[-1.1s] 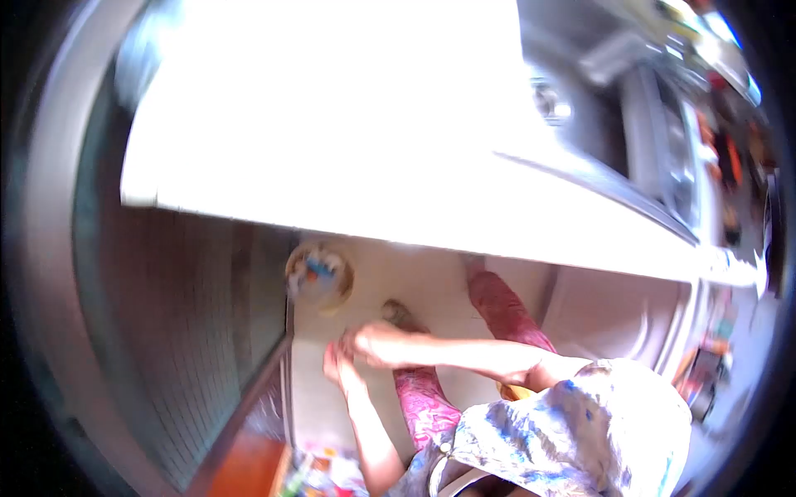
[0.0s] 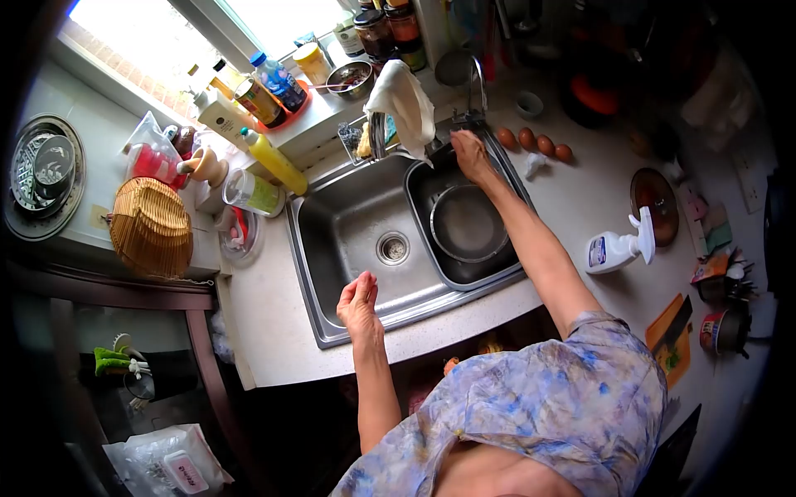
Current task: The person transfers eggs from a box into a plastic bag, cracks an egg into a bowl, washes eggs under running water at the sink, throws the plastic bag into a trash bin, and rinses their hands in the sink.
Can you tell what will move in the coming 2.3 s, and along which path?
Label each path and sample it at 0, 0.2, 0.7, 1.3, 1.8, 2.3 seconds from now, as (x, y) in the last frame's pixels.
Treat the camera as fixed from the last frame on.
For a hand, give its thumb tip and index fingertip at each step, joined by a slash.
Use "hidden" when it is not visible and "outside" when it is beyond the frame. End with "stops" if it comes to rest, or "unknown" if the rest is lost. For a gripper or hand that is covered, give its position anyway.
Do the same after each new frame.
left hand: (362, 276)/(362, 278) (363, 244)/(365, 242) (382, 209)/(380, 200) (396, 183)/(402, 182) (368, 257)/(372, 251) (359, 270)/(365, 263)
right hand: (452, 140)/(452, 132) (453, 145)/(453, 137) (373, 173)/(372, 183) (498, 225)/(509, 215) (493, 227)/(494, 230) (498, 218)/(504, 218)

